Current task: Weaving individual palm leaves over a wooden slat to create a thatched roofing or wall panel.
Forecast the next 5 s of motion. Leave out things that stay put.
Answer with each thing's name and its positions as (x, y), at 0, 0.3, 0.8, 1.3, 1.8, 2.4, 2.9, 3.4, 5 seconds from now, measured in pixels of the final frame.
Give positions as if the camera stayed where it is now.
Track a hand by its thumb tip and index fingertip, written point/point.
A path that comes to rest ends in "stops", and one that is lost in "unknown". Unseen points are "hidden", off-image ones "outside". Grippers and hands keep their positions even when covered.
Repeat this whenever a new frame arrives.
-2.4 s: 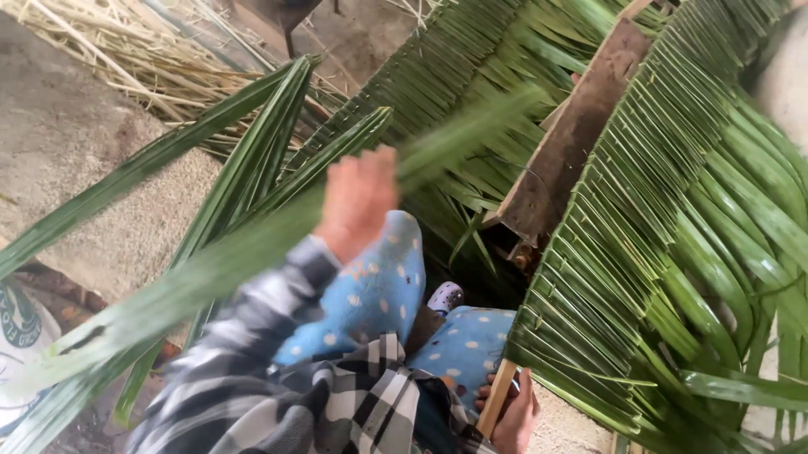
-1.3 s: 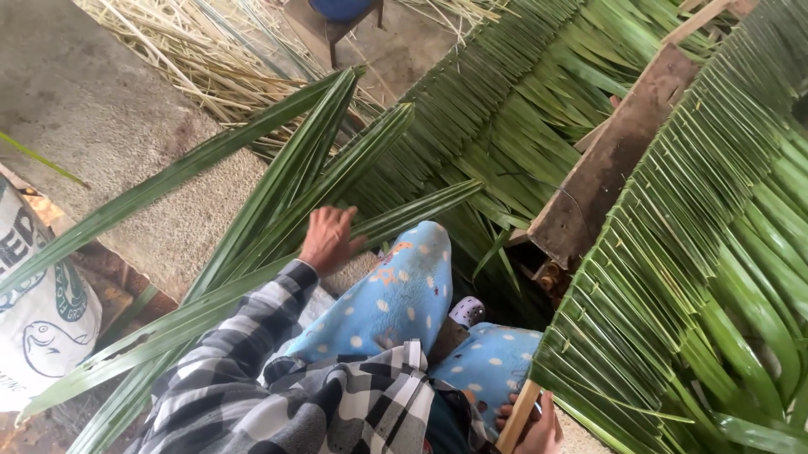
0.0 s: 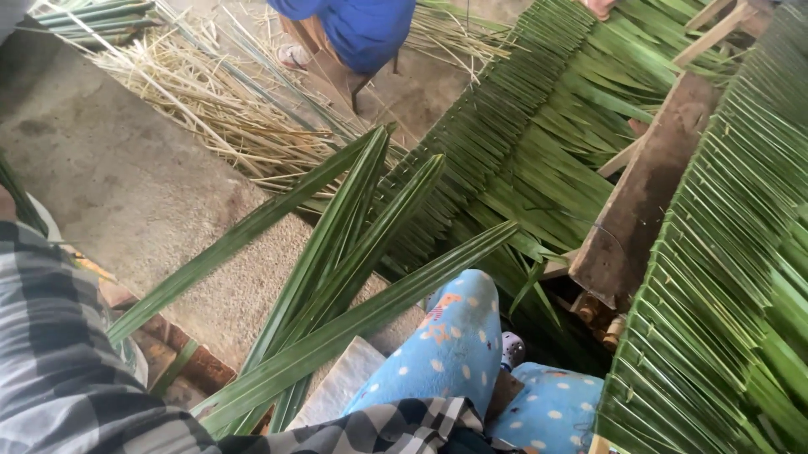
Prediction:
narrow light green palm leaf: hidden hidden hidden (463, 219) (462, 313) (470, 300) (473, 303) (462, 301) hidden

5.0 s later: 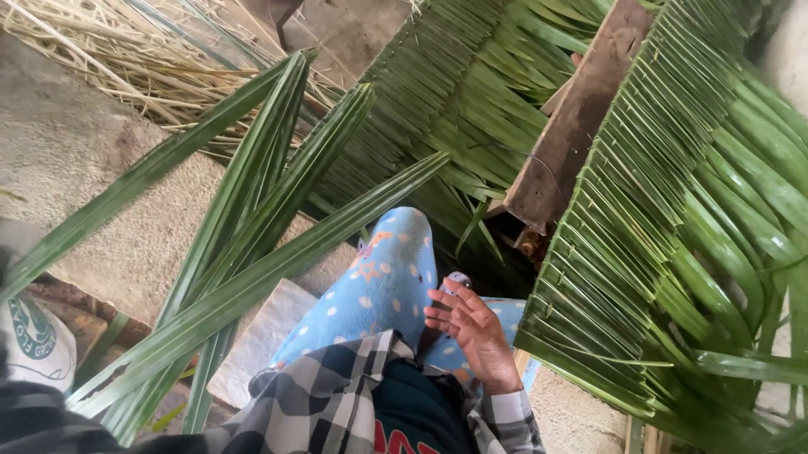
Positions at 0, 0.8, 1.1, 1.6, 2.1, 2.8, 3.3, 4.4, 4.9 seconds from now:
broad dark green palm leaves: (263, 277) (314, 223) (312, 257) (330, 287) (360, 305) (376, 301) (370, 306) (378, 298) (397, 270)
right hand: (454, 313)/(444, 283) (461, 303)/(447, 284) (454, 294)/(441, 276) (475, 304)/(476, 292) (484, 273)/(469, 268) (475, 263)/(464, 265) (459, 262)/(454, 265) (591, 381)/(587, 382) (575, 390)/(566, 386)

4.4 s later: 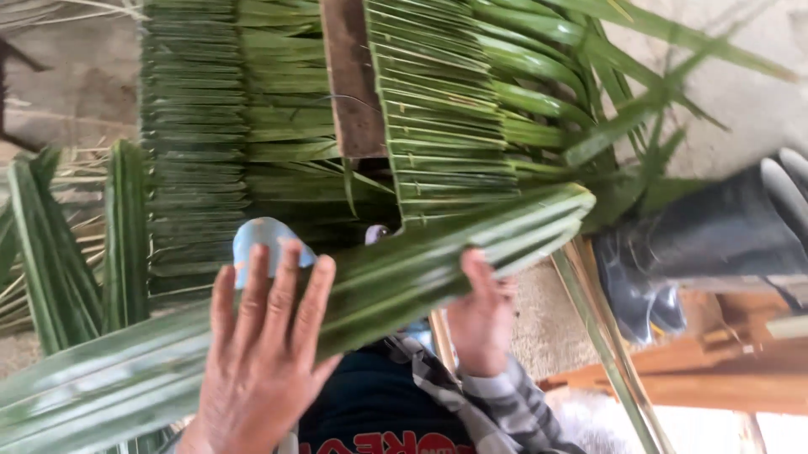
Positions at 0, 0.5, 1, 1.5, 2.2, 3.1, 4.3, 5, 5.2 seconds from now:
broad dark green palm leaves: (202, 351) (277, 287) (294, 308) (322, 315) (355, 314) (323, 304) (356, 294) (472, 279) (493, 272)
left hand: (353, 342)/(323, 260) (407, 303)/(412, 258) (413, 318)/(421, 274) (425, 315)/(431, 273) (413, 279)/(434, 266) (437, 273)/(411, 285) (466, 255)/(454, 259) (452, 261)/(443, 260) (448, 263)/(439, 262)
right hand: (473, 264)/(470, 268) (504, 266)/(499, 267) (496, 266)/(480, 275) (463, 275)/(458, 284) (460, 261)/(459, 270) (454, 264)/(457, 269) (522, 306)/(449, 287) (559, 282)/(539, 263) (593, 280)/(550, 265)

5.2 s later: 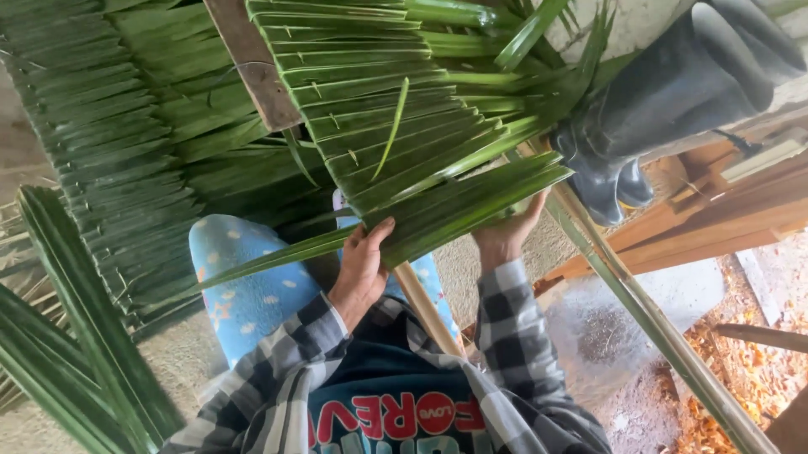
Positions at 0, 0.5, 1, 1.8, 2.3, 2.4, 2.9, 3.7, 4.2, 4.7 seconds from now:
broad dark green palm leaves: (442, 214) (537, 166) (539, 168) (551, 174) (551, 164) (548, 163) (540, 157) (533, 134) (519, 131) (534, 128)
palm thatch panel on wooden slat: (398, 76) (398, 76) (398, 76) (398, 76) (398, 76) (398, 76) (379, 52) (370, 28) (360, 28) (379, 34)
left hand: (392, 220)/(386, 220) (391, 222)/(389, 222) (398, 222)/(397, 219) (395, 222)/(391, 219) (388, 204)/(389, 206) (385, 200)/(388, 203) (375, 192)/(375, 195) (360, 168)/(359, 177) (352, 165)/(352, 174) (349, 176)/(346, 181)
right hand: (539, 195)/(499, 190) (541, 179)/(527, 169) (495, 170)/(487, 176) (505, 190)/(477, 196) (418, 209)/(417, 214) (416, 206)/(413, 211) (410, 195)/(407, 204) (393, 174)/(390, 187) (380, 170)/(388, 188) (429, 136)/(430, 160)

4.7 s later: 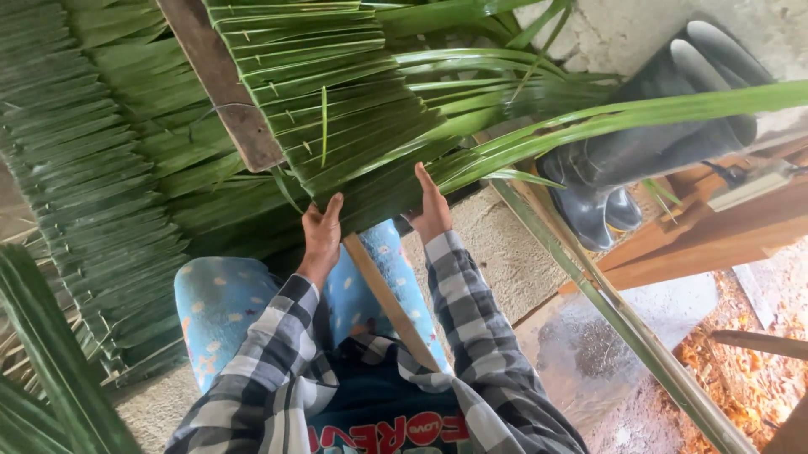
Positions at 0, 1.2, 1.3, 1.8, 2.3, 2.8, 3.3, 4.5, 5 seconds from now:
broad dark green palm leaves: (518, 149) (471, 188) (471, 184) (466, 160) (464, 159) (453, 144) (448, 147) (451, 203) (456, 208)
left hand: (337, 200)/(335, 205) (336, 190)/(334, 197) (335, 191)/(333, 198) (334, 192)/(332, 200) (334, 193)/(330, 200) (332, 191)/(327, 196) (334, 193)/(326, 198) (324, 190)/(332, 202) (310, 190)/(317, 198)
right hand: (414, 160)/(417, 182) (420, 179)/(436, 192) (421, 177)/(439, 187) (423, 180)/(423, 187) (426, 174)/(430, 178) (418, 158)/(421, 169) (411, 156)/(417, 171) (431, 192)/(445, 204) (436, 195)/(450, 210)

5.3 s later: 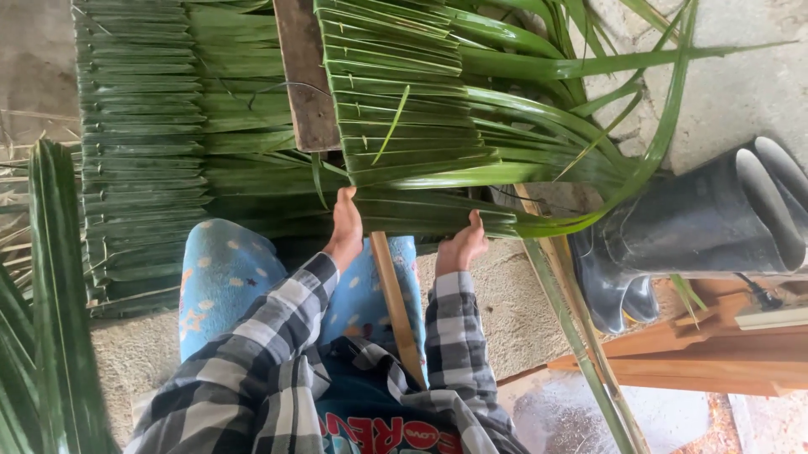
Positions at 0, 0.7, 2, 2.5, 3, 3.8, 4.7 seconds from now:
broad dark green palm leaves: (499, 222) (500, 201) (495, 177) (496, 172) (501, 172) (502, 171) (494, 180)
left hand: (361, 177)/(356, 188) (346, 179)/(363, 192) (362, 169)/(363, 191) (376, 174)/(363, 190) (376, 172)/(368, 185) (375, 170)/(366, 180) (372, 166)/(362, 177)
right hand: (478, 202)/(483, 220) (471, 191)/(475, 205) (461, 176)/(472, 186) (464, 170)/(473, 184) (419, 165)/(421, 179) (398, 167)/(405, 190) (396, 164)/(397, 189)

